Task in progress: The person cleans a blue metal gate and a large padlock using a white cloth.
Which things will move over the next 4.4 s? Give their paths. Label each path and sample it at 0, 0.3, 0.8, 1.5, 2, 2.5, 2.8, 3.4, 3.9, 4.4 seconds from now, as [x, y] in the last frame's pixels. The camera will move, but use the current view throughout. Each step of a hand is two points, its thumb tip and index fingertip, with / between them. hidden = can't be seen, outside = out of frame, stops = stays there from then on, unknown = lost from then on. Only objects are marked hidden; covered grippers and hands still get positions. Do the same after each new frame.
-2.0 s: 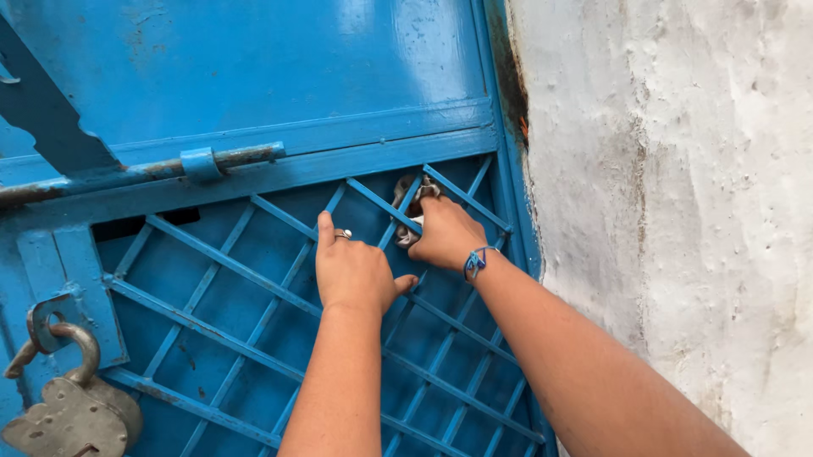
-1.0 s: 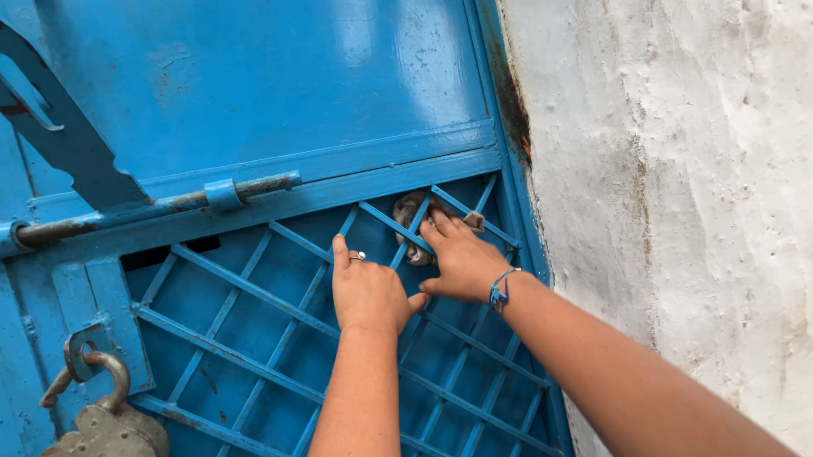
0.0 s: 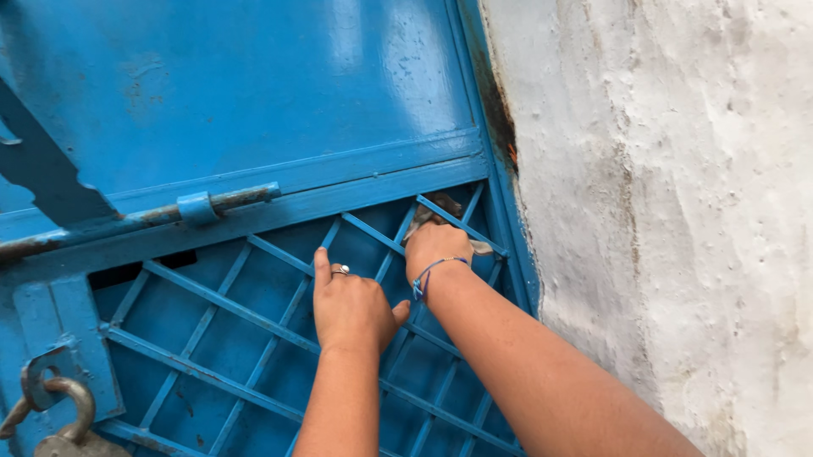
dirty white cloth: [438, 215] [420, 228] [425, 229] [418, 216] [436, 216] [423, 248] [438, 240] [452, 202] [451, 196] [444, 226]
left hand: [411, 308]/[356, 309] [407, 307]/[357, 304] [406, 302]/[359, 303] [405, 300]/[359, 304] [403, 298]/[359, 303] [402, 294]/[353, 286] [394, 283]/[376, 249] [407, 308]/[383, 239] [403, 311]/[381, 240] [403, 313]/[383, 240]
right hand: [428, 262]/[428, 253] [424, 286]/[410, 222] [425, 298]/[411, 257] [435, 253]/[414, 212] [433, 251]/[433, 238] [447, 261]/[426, 246] [461, 254]/[448, 223] [460, 245]/[448, 202] [442, 218]/[440, 211] [463, 249]/[459, 231]

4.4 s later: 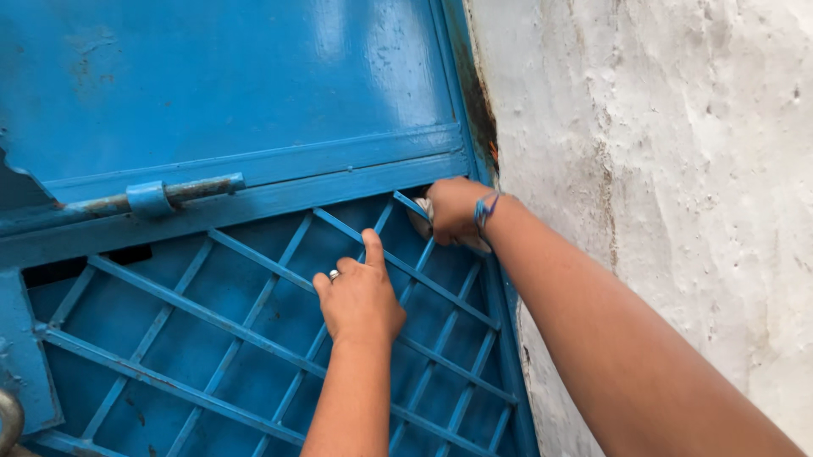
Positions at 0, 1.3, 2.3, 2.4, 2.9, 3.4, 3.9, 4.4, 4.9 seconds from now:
dirty white cloth: [427, 218] [419, 216] [448, 262] [449, 262] [447, 247] [447, 250] [464, 269] [428, 315] [429, 288]
right hand: [446, 242]/[442, 224] [428, 221]/[439, 226] [431, 339]/[439, 265] [448, 342]/[435, 259] [432, 321]/[438, 288] [431, 304]/[440, 276] [457, 293]/[463, 279] [443, 345]/[420, 306] [372, 354]/[414, 289]

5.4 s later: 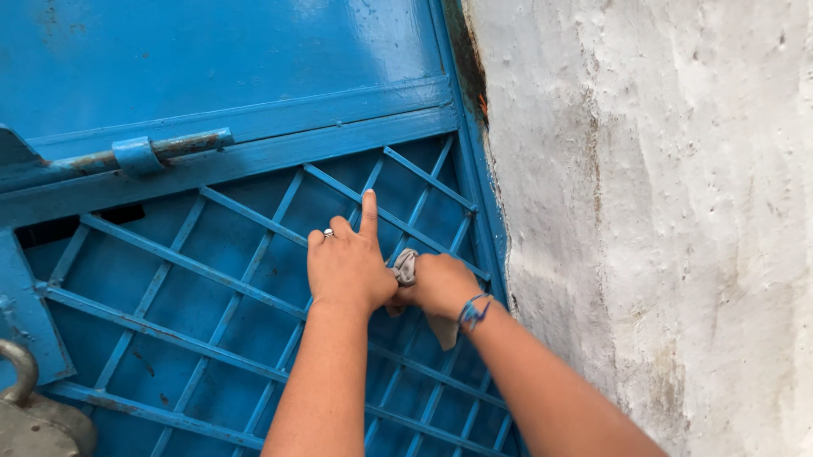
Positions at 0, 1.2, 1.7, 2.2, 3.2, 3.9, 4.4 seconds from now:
dirty white cloth: [408, 272] [437, 288] [448, 302] [453, 296] [442, 368] [423, 342] [431, 365]
left hand: [380, 275]/[364, 189] [393, 272]/[371, 205] [394, 274]/[372, 207] [395, 276]/[372, 209] [383, 336]/[351, 286] [403, 355]/[356, 327] [388, 353]/[362, 308]
right hand: [390, 305]/[420, 293] [404, 290]/[447, 259] [433, 316]/[439, 303] [469, 282]/[459, 284] [463, 398]/[447, 374] [428, 364]/[438, 349] [438, 396]/[430, 374]

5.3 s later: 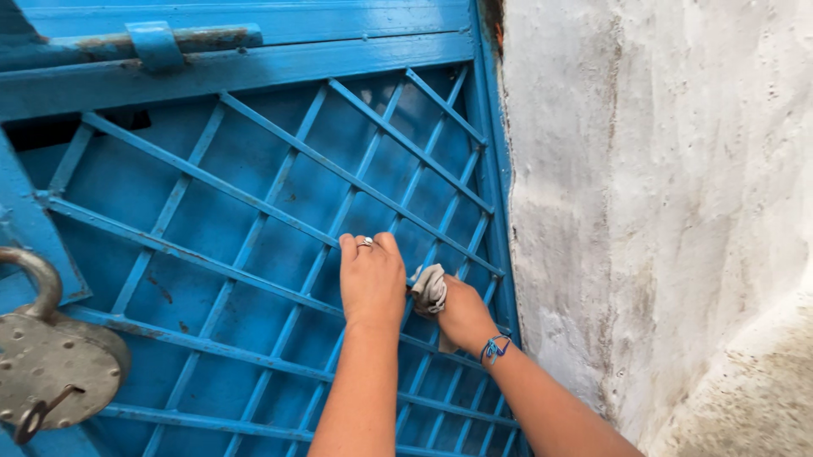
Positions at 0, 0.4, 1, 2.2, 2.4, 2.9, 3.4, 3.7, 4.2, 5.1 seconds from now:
dirty white cloth: [431, 292] [443, 286] [475, 285] [452, 298] [467, 288] [479, 246] [467, 262] [461, 360] [452, 342] [431, 341]
left hand: [384, 258]/[374, 241] [390, 269]/[371, 241] [379, 268]/[365, 238] [370, 261]/[358, 241] [370, 259]/[360, 242] [369, 266]/[356, 243] [375, 268]/[358, 232] [388, 297]/[393, 253] [393, 335]/[372, 320] [385, 348]/[371, 334]
right hand: [432, 298]/[425, 286] [446, 299]/[441, 282] [471, 297]/[489, 284] [453, 323]/[457, 313] [479, 303]/[484, 291] [454, 249]/[456, 242] [472, 283]/[475, 272] [470, 364]/[472, 341] [446, 368]/[444, 329] [438, 361]/[428, 349]

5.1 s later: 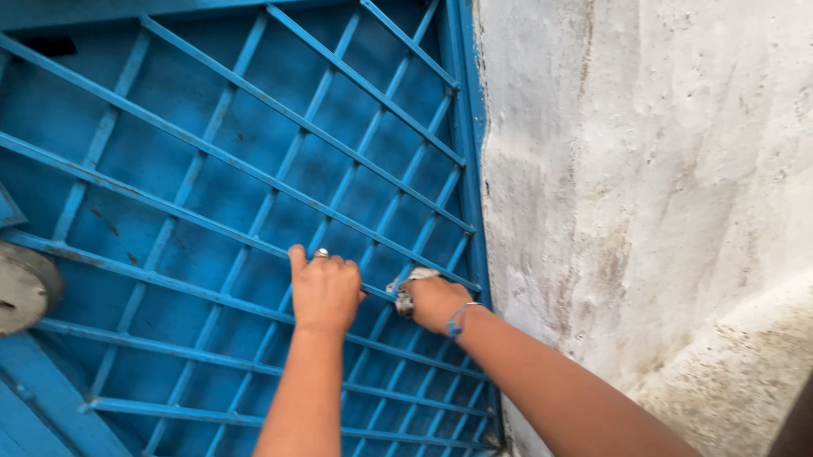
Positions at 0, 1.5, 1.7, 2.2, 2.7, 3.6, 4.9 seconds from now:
dirty white cloth: [409, 291] outside [357, 12] [336, 27] outside [269, 56] outside
left hand: [359, 296]/[345, 281] [266, 38]/outside [279, 78]/[210, 30] [295, 93]/[203, 4] [209, 109]/[156, 82] [204, 118]/[206, 127] [178, 144]/[117, 91]
right hand: [415, 310]/[406, 299] [352, 17]/outside [310, 89]/[346, 1] [322, 86]/[343, 54] [308, 44]/[301, 36] [244, 118]/[264, 93] [156, 82]/[180, 28]

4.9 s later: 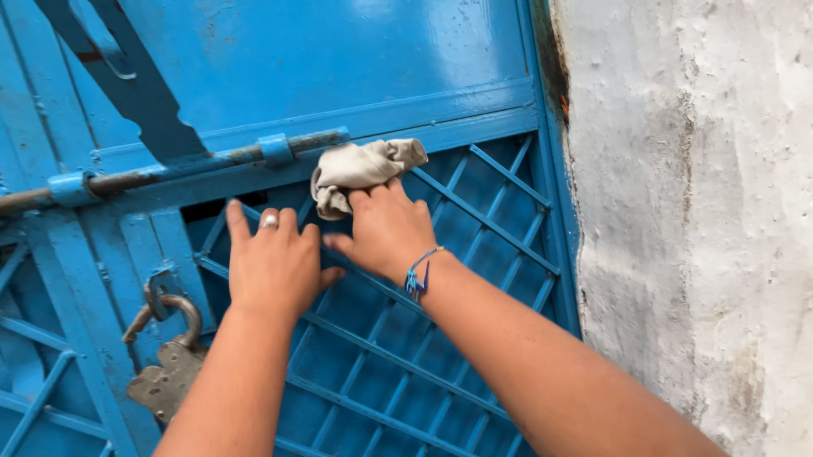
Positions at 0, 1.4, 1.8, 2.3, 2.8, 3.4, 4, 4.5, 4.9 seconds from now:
dirty white cloth: [360, 170] [349, 179] [326, 202] [327, 208] [331, 238] [319, 251] [312, 253] [307, 261] [260, 205]
left hand: [337, 279]/[304, 242] [329, 271]/[297, 239] [330, 276]/[308, 221] [298, 280]/[266, 271] [285, 282]/[264, 276] [269, 285]/[262, 280] [274, 287]/[263, 285] [289, 295]/[261, 283] [302, 305]/[254, 289]
right hand: [335, 239]/[355, 202] [369, 225]/[354, 200] [342, 250]/[341, 240] [336, 274]/[326, 253] [347, 276]/[346, 268] [298, 313]/[314, 236] [315, 278]/[310, 240] [333, 273]/[328, 262] [262, 228]/[252, 214]

